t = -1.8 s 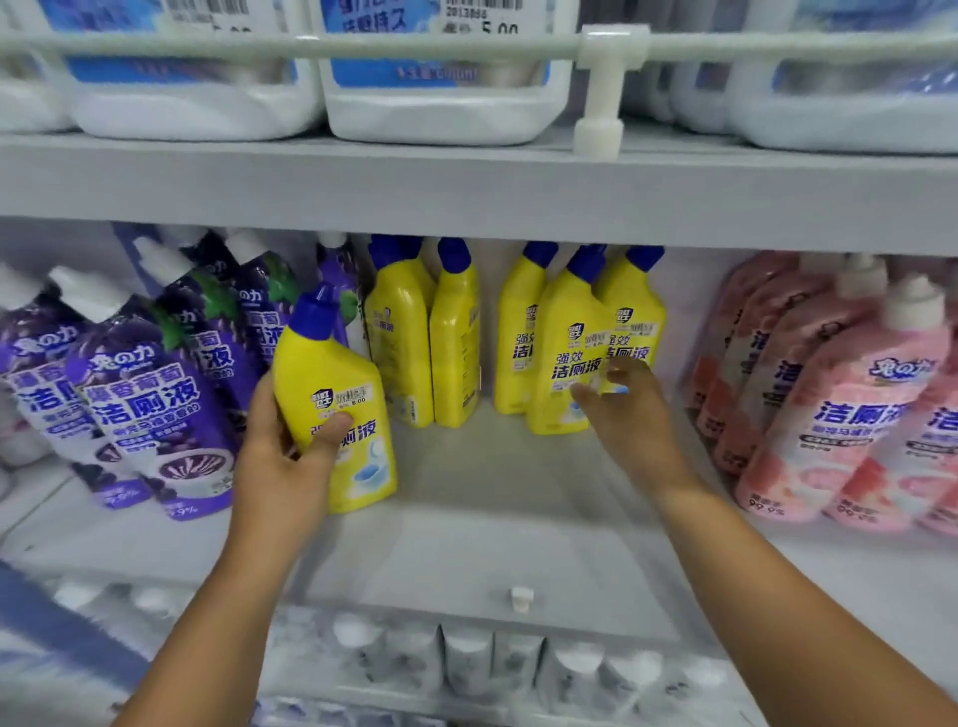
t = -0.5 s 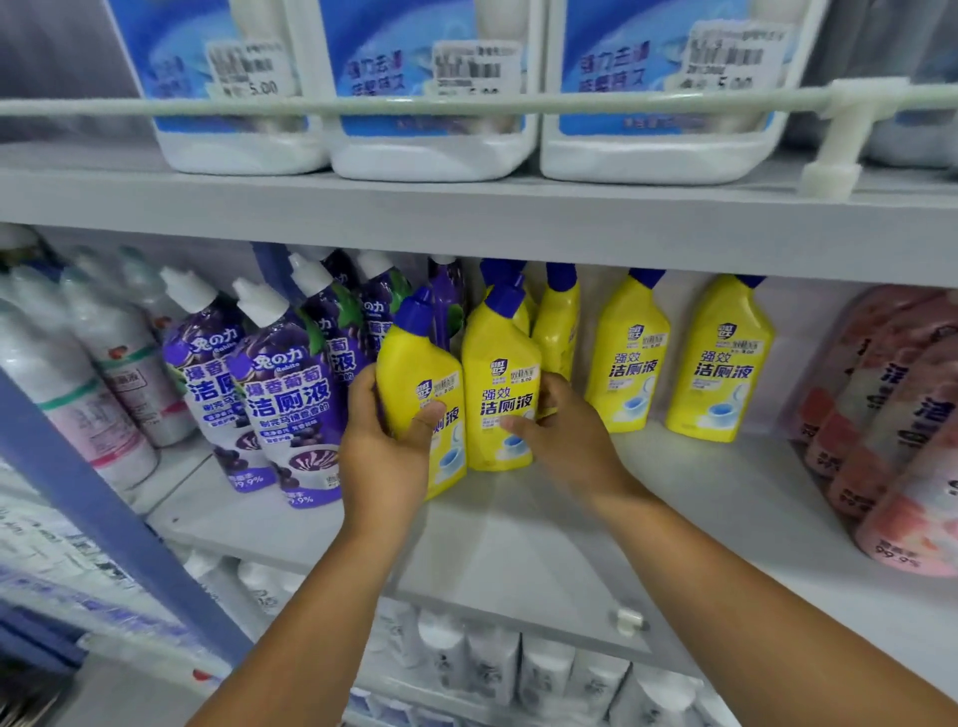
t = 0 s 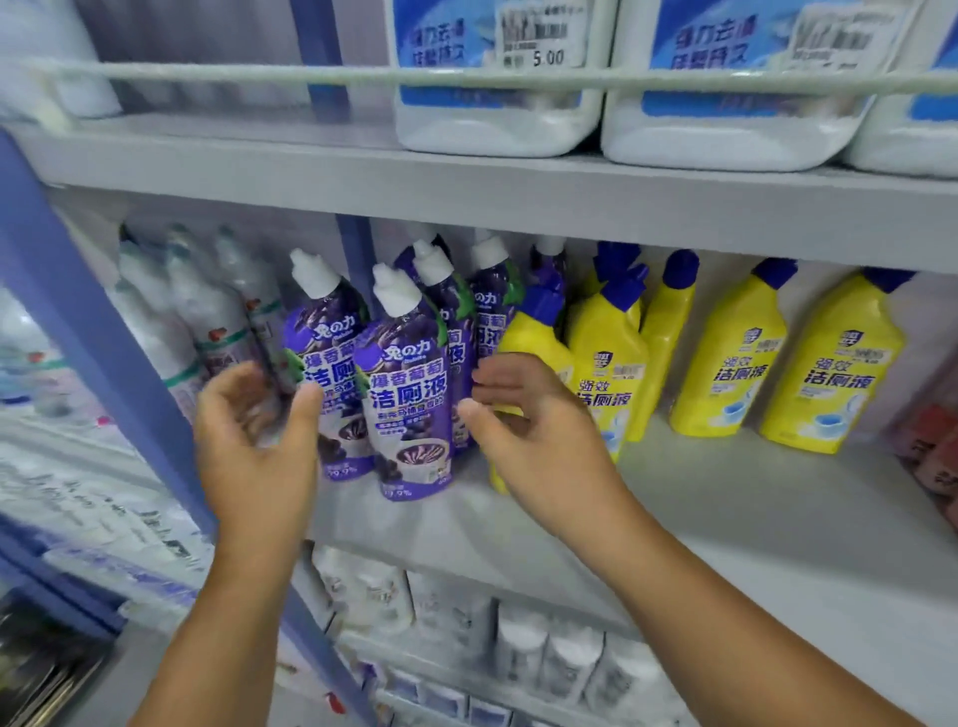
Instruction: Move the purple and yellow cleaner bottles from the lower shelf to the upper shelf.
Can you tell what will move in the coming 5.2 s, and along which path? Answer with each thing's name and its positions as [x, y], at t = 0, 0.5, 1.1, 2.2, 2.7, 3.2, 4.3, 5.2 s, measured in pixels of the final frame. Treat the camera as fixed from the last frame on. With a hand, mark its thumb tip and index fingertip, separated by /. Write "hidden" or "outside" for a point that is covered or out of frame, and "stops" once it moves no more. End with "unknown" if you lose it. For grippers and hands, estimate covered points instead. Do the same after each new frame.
yellow cleaner bottle with blue cap: [730, 352] [730, 352] [730, 352] [734, 367] [669, 419] [561, 447] [344, 324] hidden
yellow cleaner bottle with blue cap: [835, 364] [835, 364] [835, 364] [835, 364] [845, 342] [710, 377] [402, 407] [440, 450]
purple cleaner bottle with white cap: [328, 372] [317, 384] [714, 435] [908, 425] stops
purple cleaner bottle with white cap: [404, 390] [407, 401] [938, 466] outside stops
left hand: [309, 382]/[270, 365] [337, 418]/[318, 391] [718, 487]/[707, 451] [755, 373]/[702, 346] [684, 456]/[632, 408] [582, 486]/[546, 438] [357, 351]/[335, 342] [820, 470]/[779, 453]
right hand: [462, 411]/[473, 377] [384, 430]/[410, 387] [901, 478]/[938, 447] [931, 503]/[944, 482] [766, 341]/[852, 375] [650, 394]/[711, 382] [352, 460]/[447, 393] outside

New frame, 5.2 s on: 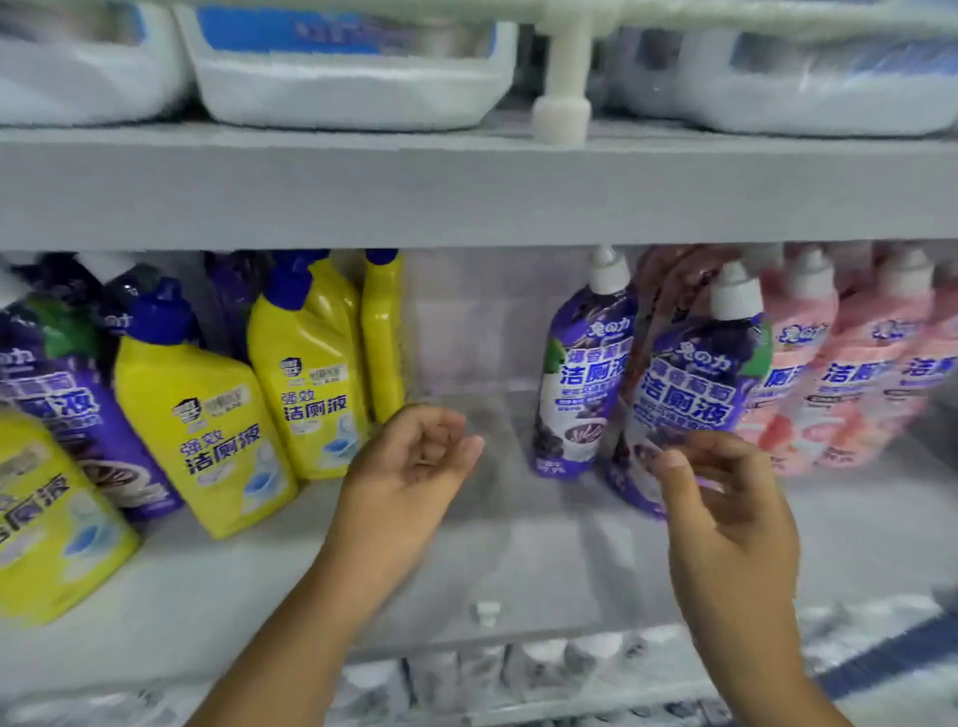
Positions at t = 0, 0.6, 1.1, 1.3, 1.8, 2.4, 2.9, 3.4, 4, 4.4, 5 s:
yellow cleaner bottle with blue cap: [202, 420] [202, 420] [202, 420] [202, 420] [202, 420] [202, 420] [236, 415] [293, 387] stops
yellow cleaner bottle with blue cap: [307, 378] [307, 378] [307, 378] [307, 378] [307, 378] [307, 378] [332, 385] [383, 363] stops
yellow cleaner bottle with blue cap: [45, 517] [45, 517] [45, 517] [45, 517] [45, 517] [45, 517] [45, 517] [45, 517] outside outside outside
purple cleaner bottle with white cap: [584, 372] [506, 356] [481, 322] [482, 321] [485, 317] [471, 289] stops
purple cleaner bottle with white cap: [692, 393] [592, 354] [556, 321] [555, 320] [554, 315] [552, 262] stops
purple cleaner bottle with white cap: [67, 405] [67, 405] [67, 405] [67, 405] [67, 405] [67, 405] [67, 405] [67, 405] [67, 405] [48, 400] [107, 482]
purple cleaner bottle with white cap: [127, 300] [127, 300] [127, 300] [127, 300] [127, 300] [127, 300] [127, 300] [127, 300] [149, 365] [181, 355] [229, 419]
left hand: [491, 440]/[466, 430] [516, 389]/[498, 364] [495, 338]/[468, 317] [494, 337]/[473, 319] [489, 339]/[479, 337] [204, 457]/[184, 447] [258, 452]/[202, 426] [124, 478]/[75, 470] outside [99, 423]/[46, 389] [153, 547]/[117, 488]
right hand: [660, 455]/[674, 447] [577, 411]/[598, 377] [558, 359]/[562, 329] [556, 353]/[560, 321] [554, 353]/[557, 321] [421, 385]/[432, 372] [345, 385]/[354, 358] [411, 359]/[437, 345] [123, 352]/[152, 297] [155, 385]/[194, 348] [230, 451]/[237, 408]

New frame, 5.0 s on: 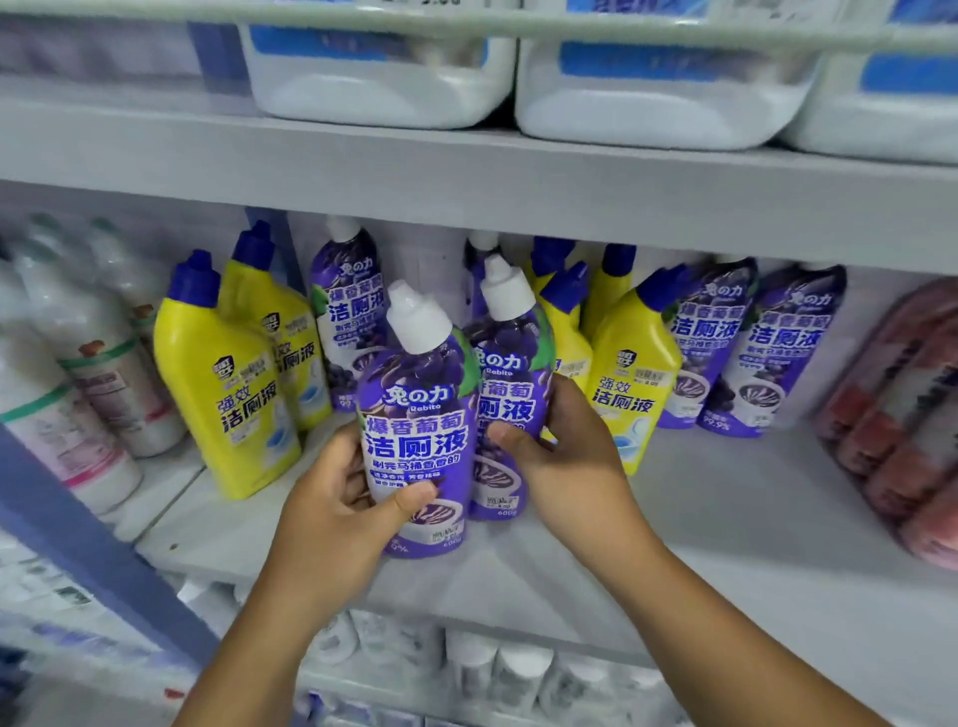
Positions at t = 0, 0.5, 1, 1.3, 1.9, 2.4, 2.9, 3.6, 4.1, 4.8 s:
purple cleaner bottle with white cap: [419, 432] [787, 425] [729, 379] [720, 367] [711, 356] [714, 355] [705, 358] [713, 354] stops
purple cleaner bottle with white cap: [509, 397] [879, 419] [821, 390] [810, 374] [797, 366] [790, 364] [791, 366] stops
purple cleaner bottle with white cap: [352, 315] [352, 315] [352, 315] [352, 315] [352, 315] [352, 315] [352, 315] [352, 315] [372, 297] [295, 406]
purple cleaner bottle with white cap: [481, 270] [481, 270] [481, 270] [481, 270] [481, 270] [481, 270] [481, 270] [481, 270] [481, 270] [437, 320]
left hand: [424, 494]/[407, 438] [780, 494]/[746, 425] [727, 412]/[709, 374] [718, 401]/[680, 360] [708, 397]/[682, 364] [705, 400]/[684, 364] [693, 405]/[670, 375] [419, 411]/[407, 395] [387, 272]/[329, 228] [310, 364]/[267, 302]
right hand: [492, 425]/[507, 389] [831, 444]/[856, 409] [830, 406]/[849, 370] [817, 388]/[823, 352] [775, 423]/[800, 379] [768, 418]/[785, 380] [779, 437]/[779, 409] [535, 455]/[546, 417] [403, 286]/[424, 248] [431, 269]/[454, 254]

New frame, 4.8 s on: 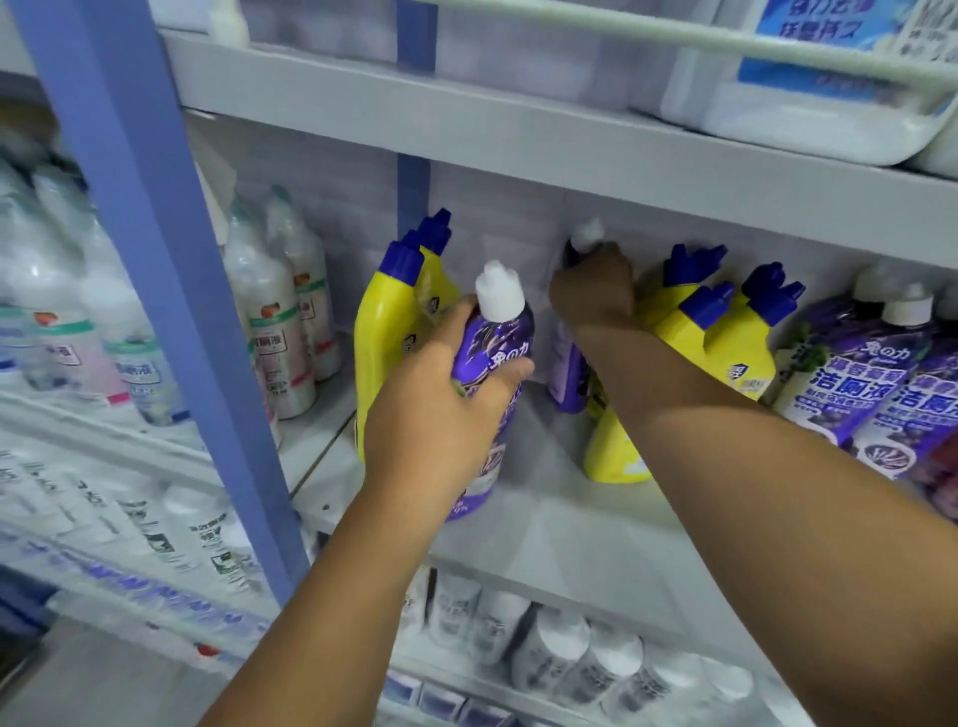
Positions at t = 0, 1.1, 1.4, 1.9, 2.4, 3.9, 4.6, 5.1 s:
yellow cleaner bottle with blue cap: [659, 375] [659, 375] [659, 375] [659, 375] [659, 375] [659, 375] [534, 328] [529, 294]
yellow cleaner bottle with blue cap: [744, 352] [744, 352] [744, 352] [744, 352] [744, 352] [744, 352] [658, 380] [578, 345]
purple cleaner bottle with white cap: [486, 390] [483, 400] [502, 419] [638, 470] [846, 437] [862, 419] stops
purple cleaner bottle with white cap: [576, 322] [632, 428] [642, 437] [820, 459] outside [952, 442] stops
left hand: [529, 353]/[490, 290] [488, 456]/[477, 415] [525, 488]/[502, 442] [664, 541]/[655, 495] [867, 508]/[831, 451] [701, 447]/[695, 443] [533, 356]/[510, 359] [494, 324]/[490, 325]
right hand: [576, 273]/[594, 261] [622, 484]/[613, 414] [584, 529]/[622, 433] [804, 524]/[785, 473] [953, 507]/[957, 476] [814, 499]/[834, 479] [638, 423]/[658, 411] [546, 396]/[564, 381]

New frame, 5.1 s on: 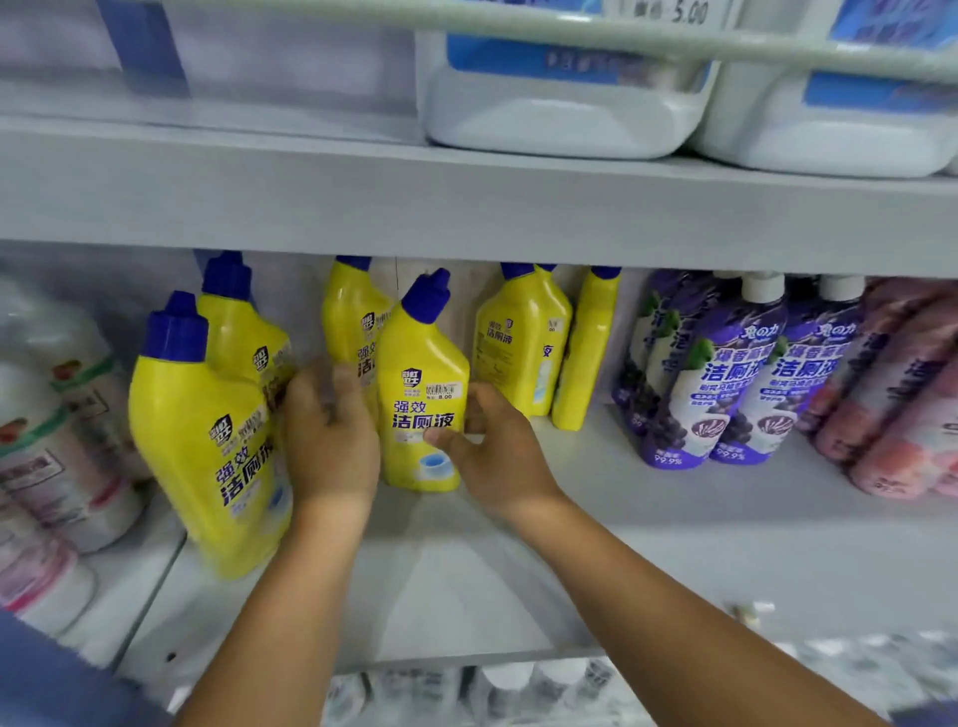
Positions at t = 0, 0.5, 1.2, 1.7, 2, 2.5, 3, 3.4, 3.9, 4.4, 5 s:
yellow cleaner bottle with blue cap: [421, 390] [476, 377] [476, 377] [476, 377] [476, 377] [476, 377] [476, 377] [476, 377] [476, 377] [345, 374] [450, 394]
yellow cleaner bottle with blue cap: [513, 342] [528, 338] [416, 341] [442, 357] [442, 357] [442, 357] [442, 357] [442, 357] [441, 356] [595, 388] [583, 401]
yellow cleaner bottle with blue cap: [587, 348] [587, 348] [604, 354] [608, 361] [611, 357] [605, 338] [586, 337] [596, 309] stops
yellow cleaner bottle with blue cap: [554, 333] [554, 333] [554, 333] [555, 335] [534, 337] [529, 331] [510, 335] [518, 330] stops
left hand: [341, 367]/[341, 366] [557, 360]/[493, 329] [469, 365]/[367, 328] [541, 361]/[523, 346] [543, 363]/[499, 341] [526, 372]/[498, 365] [497, 374]/[469, 360] [485, 414]/[477, 405] [381, 482]/[317, 442] [408, 414]/[302, 393] [463, 458]/[417, 392]
right hand: [422, 431]/[439, 407] [581, 385]/[603, 382] [581, 391]/[597, 372] [579, 395]/[601, 371] [586, 395]/[606, 375] [594, 370]/[606, 353] [588, 368]/[592, 348] [503, 360]/[500, 372] [424, 360]/[448, 349] [561, 412]/[618, 374] [556, 458]/[566, 378]

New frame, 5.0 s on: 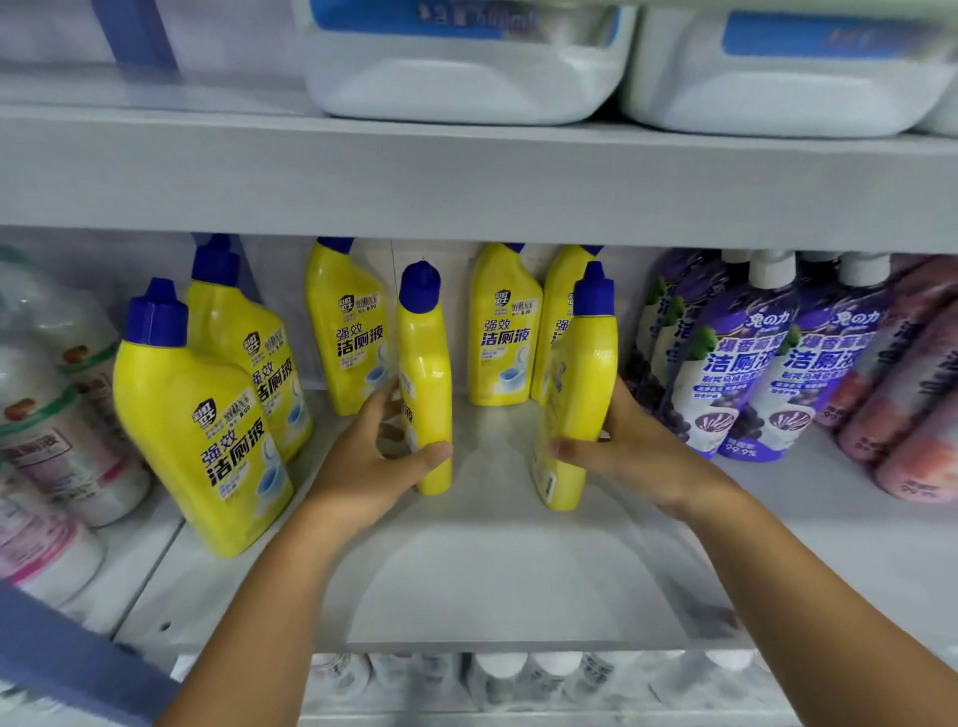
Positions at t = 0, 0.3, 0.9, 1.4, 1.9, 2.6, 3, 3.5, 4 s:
yellow cleaner bottle with blue cap: [350, 327] [350, 327] [350, 327] [350, 327] [350, 327] [350, 327] [350, 327] [334, 326] [456, 364]
yellow cleaner bottle with blue cap: [425, 382] [465, 389] [504, 350] [507, 338] [502, 336] [509, 321] stops
yellow cleaner bottle with blue cap: [202, 435] [202, 435] [202, 435] [202, 435] [202, 435] [202, 435] [202, 435] [218, 423] [339, 414]
yellow cleaner bottle with blue cap: [576, 393] [579, 385] [588, 352] [579, 343] [576, 339] [587, 326] stops
left hand: [453, 447]/[411, 381] [502, 460]/[455, 402] [511, 402]/[487, 365] [518, 390]/[481, 350] [494, 377]/[485, 352] [438, 413]/[418, 391] [213, 465]/[129, 447] [243, 473]/[211, 443] [347, 471]/[341, 436]
right hand: [544, 451]/[559, 369] [526, 432]/[588, 377] [568, 388]/[593, 366] [560, 372]/[587, 355] [565, 378]/[580, 348] [527, 401]/[543, 382] [338, 347]/[387, 316] [323, 348]/[367, 325] [456, 401]/[461, 379]

